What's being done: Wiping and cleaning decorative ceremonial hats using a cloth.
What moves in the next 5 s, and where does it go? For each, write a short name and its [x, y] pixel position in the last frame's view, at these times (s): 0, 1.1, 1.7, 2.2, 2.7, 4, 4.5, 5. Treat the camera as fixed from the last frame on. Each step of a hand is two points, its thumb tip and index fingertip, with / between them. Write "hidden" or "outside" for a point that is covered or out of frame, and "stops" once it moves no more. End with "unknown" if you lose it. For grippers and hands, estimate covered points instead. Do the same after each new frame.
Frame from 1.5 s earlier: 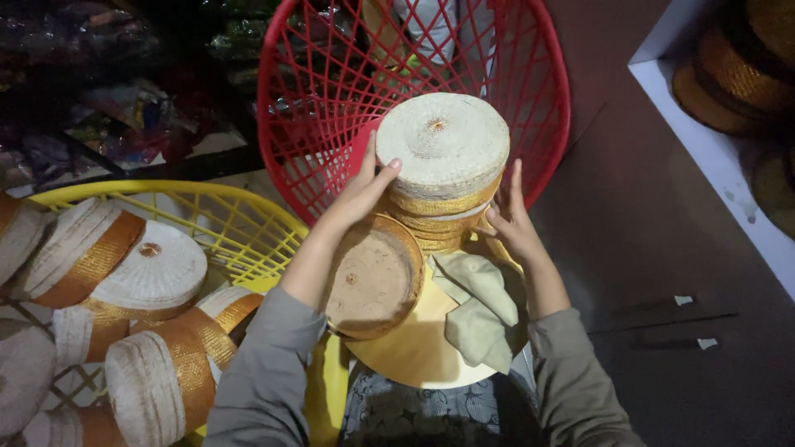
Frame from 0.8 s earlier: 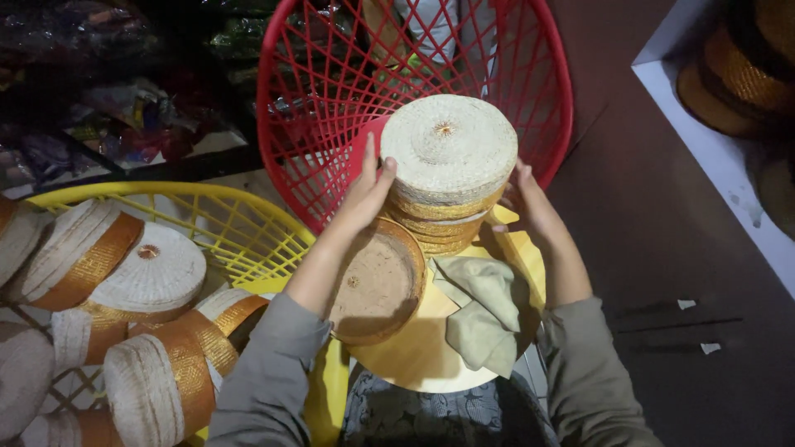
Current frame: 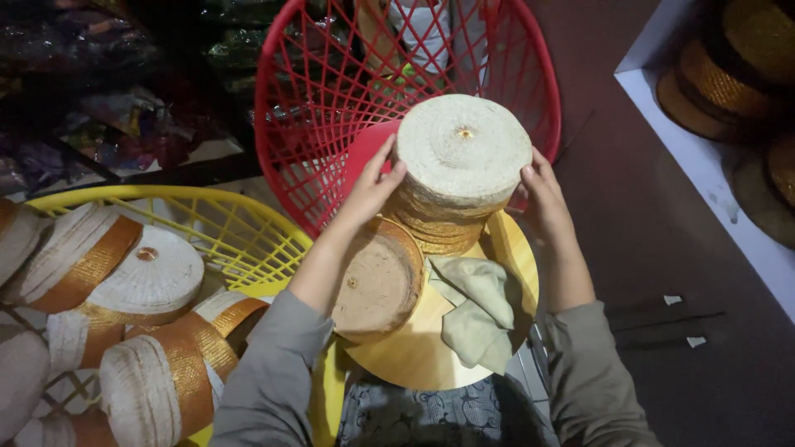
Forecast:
white hat with gold band: [462, 155] [453, 159] [459, 178] stops
white hat with orange band: [371, 281] [371, 281] [371, 281] [373, 263] [380, 265] [432, 344] [457, 403] [497, 414]
left hand: [404, 164]/[392, 134] [399, 151]/[389, 142] [414, 235]/[382, 184] [400, 319]/[403, 308] [385, 319]/[382, 317] [454, 391]/[456, 366] [477, 385]/[465, 376] [448, 381]/[443, 383]
right hand: [525, 169]/[523, 144] [507, 164]/[505, 155] [454, 225]/[490, 174] [414, 340]/[409, 299] [409, 333]/[433, 286] [466, 368]/[482, 339] [481, 369]/[480, 362] [578, 333]/[569, 350]

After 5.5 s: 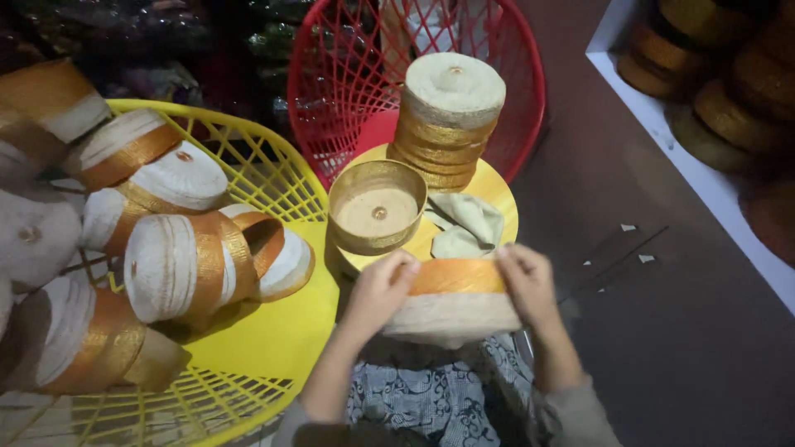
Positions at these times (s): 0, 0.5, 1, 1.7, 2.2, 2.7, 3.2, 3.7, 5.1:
white hat with orange band: [452, 299] [450, 281] [450, 284] [451, 284] [445, 286] [426, 285] [421, 284] [435, 282] [422, 249]
left hand: [416, 265]/[412, 267] [417, 248]/[413, 248] [433, 259]/[427, 256] [446, 293]/[431, 264] [436, 287]/[431, 265] [442, 289]/[433, 275] [435, 280]/[426, 272] [421, 277]/[411, 270] [417, 286]/[407, 266]
right hand: [495, 258]/[493, 272] [489, 241]/[489, 253] [489, 248]/[488, 264] [487, 254]/[489, 263] [472, 269]/[474, 271] [453, 273]/[462, 278] [455, 262]/[457, 265] [471, 252]/[471, 248] [454, 272]/[458, 242]

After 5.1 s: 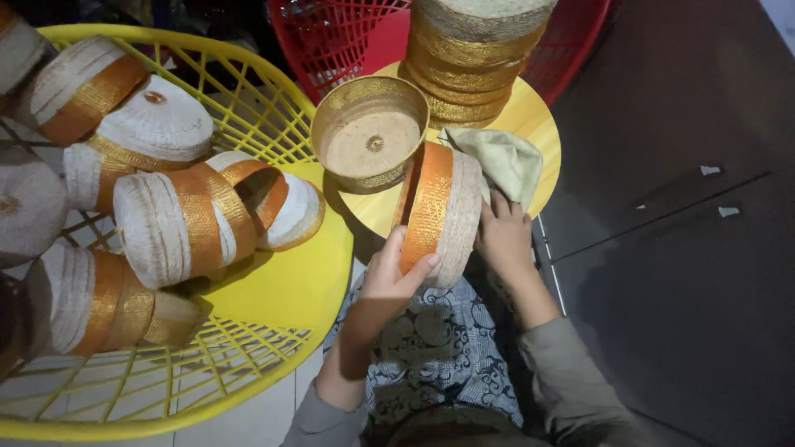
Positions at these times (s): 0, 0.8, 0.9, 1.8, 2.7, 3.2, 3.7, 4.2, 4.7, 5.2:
white hat with orange band: [440, 214] [442, 209] [442, 210] [444, 220] [442, 261] [449, 260] [436, 255] [432, 250] [442, 266] [436, 255]
pale green cloth: [504, 164] [506, 176] [507, 173] [517, 192] [512, 236] [522, 246] [512, 233] [507, 230] [510, 258] [511, 246]
left hand: [435, 257]/[423, 232] [436, 254]/[422, 228] [435, 253]/[421, 229] [454, 264]/[443, 228] [472, 292]/[472, 240] [482, 313]/[487, 258] [470, 304]/[481, 260] [467, 307]/[473, 255] [480, 319]/[493, 276] [477, 316]/[488, 268]
right hand: [475, 227]/[480, 193] [495, 209]/[507, 184] [498, 201]/[517, 170] [525, 204]/[524, 192] [484, 249]/[490, 235] [496, 240]/[502, 234] [469, 281]/[482, 265] [483, 288]/[490, 268] [500, 241]/[502, 223] [488, 254]/[493, 235]

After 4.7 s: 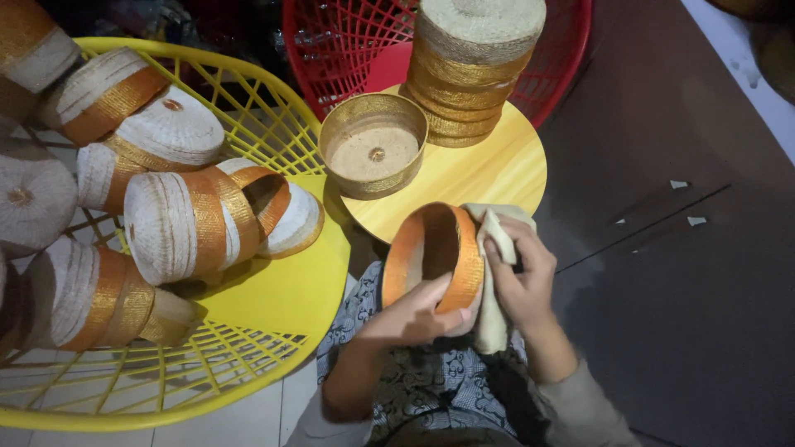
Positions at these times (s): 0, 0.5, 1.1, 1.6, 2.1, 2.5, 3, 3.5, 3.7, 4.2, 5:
white hat with orange band: [434, 266] [429, 255] [430, 250] [425, 240] [429, 251] [445, 245] [435, 247] [434, 256] [431, 254] [430, 269] [443, 269]
pale green cloth: [496, 255] [496, 241] [502, 238] [497, 227] [495, 243] [505, 250] [497, 232] [501, 238] [495, 237] [492, 254] [500, 278]
left hand: [468, 314]/[480, 276] [465, 310]/[476, 268] [469, 302]/[481, 266] [464, 295]/[472, 260] [472, 300]/[479, 270] [468, 322]/[480, 294] [461, 299]/[466, 263] [464, 298]/[472, 273] [460, 299]/[468, 273] [462, 308]/[467, 293] [470, 328]/[477, 307]
right hand: [487, 241]/[489, 225] [475, 252]/[480, 234] [480, 265]/[486, 245] [465, 279]/[471, 259] [472, 275]/[480, 255] [493, 253]/[496, 237] [468, 289]/[471, 270] [474, 271]/[482, 253] [467, 284]/[470, 264] [469, 275]/[476, 257] [490, 271]/[498, 256]

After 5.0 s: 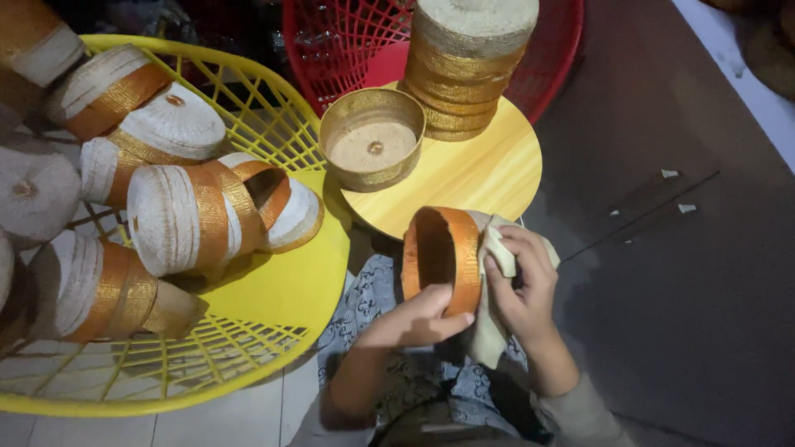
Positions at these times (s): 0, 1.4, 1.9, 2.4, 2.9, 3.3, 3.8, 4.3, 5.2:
white hat with orange band: [443, 262] [450, 303] [455, 261] [440, 264] [447, 309] [436, 291] [438, 324] [455, 300] [444, 297]
pale green cloth: [499, 267] [533, 323] [524, 300] [512, 290] [504, 324] [499, 308] [498, 328] [512, 327] [511, 320]
left hand: [470, 319]/[477, 299] [483, 367]/[492, 327] [473, 339]/[485, 311] [464, 338]/[475, 289] [474, 353]/[475, 298] [457, 345]/[469, 303] [473, 347]/[481, 305] [480, 365]/[488, 345] [468, 314]/[476, 287]
right hand: [489, 260]/[496, 245] [494, 357]/[505, 343] [505, 330]/[505, 310] [475, 329]/[482, 315] [491, 310]/[497, 299] [463, 334]/[472, 320] [484, 316]/[491, 303] [499, 316]/[509, 303] [482, 333]/[489, 319]

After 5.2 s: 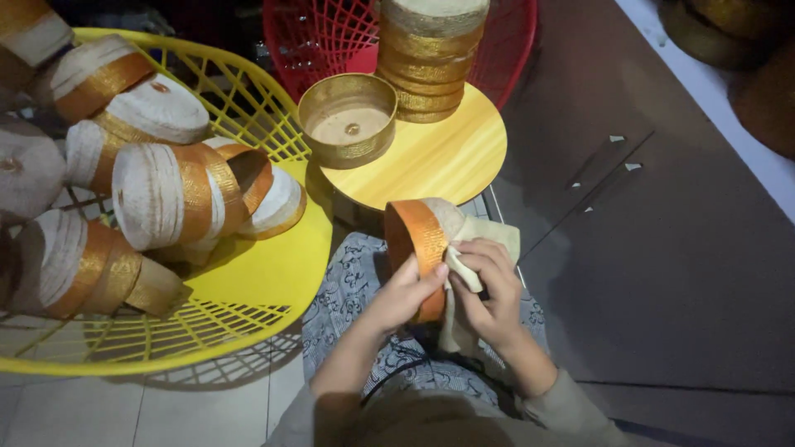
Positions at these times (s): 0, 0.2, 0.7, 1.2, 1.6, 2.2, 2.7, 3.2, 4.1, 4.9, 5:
white hat with orange band: [421, 255] [431, 240] [413, 240] [437, 256] [411, 246] [412, 263] [434, 251] [425, 247] [415, 245] [405, 229] [415, 232]
pale green cloth: [479, 257] [477, 269] [468, 248] [474, 283] [469, 255] [464, 269] [470, 283] [465, 281] [454, 285] [445, 281] [453, 286]
left hand: [443, 266]/[451, 246] [458, 296]/[464, 279] [429, 261]/[441, 250] [457, 305]/[463, 281] [440, 276]/[451, 262] [431, 268]/[441, 247] [456, 302]/[463, 274] [449, 302]/[452, 291] [447, 281]/[457, 265] [435, 269]/[442, 253] [445, 279]/[453, 261]
right hand: [454, 274]/[459, 257] [480, 254]/[482, 241] [444, 280]/[446, 261] [480, 253]/[486, 238] [449, 277]/[452, 262] [455, 278]/[455, 258] [476, 257]/[480, 242] [472, 258]/[477, 244] [460, 264]/[461, 250] [457, 273]/[454, 255] [464, 263]/[464, 250]

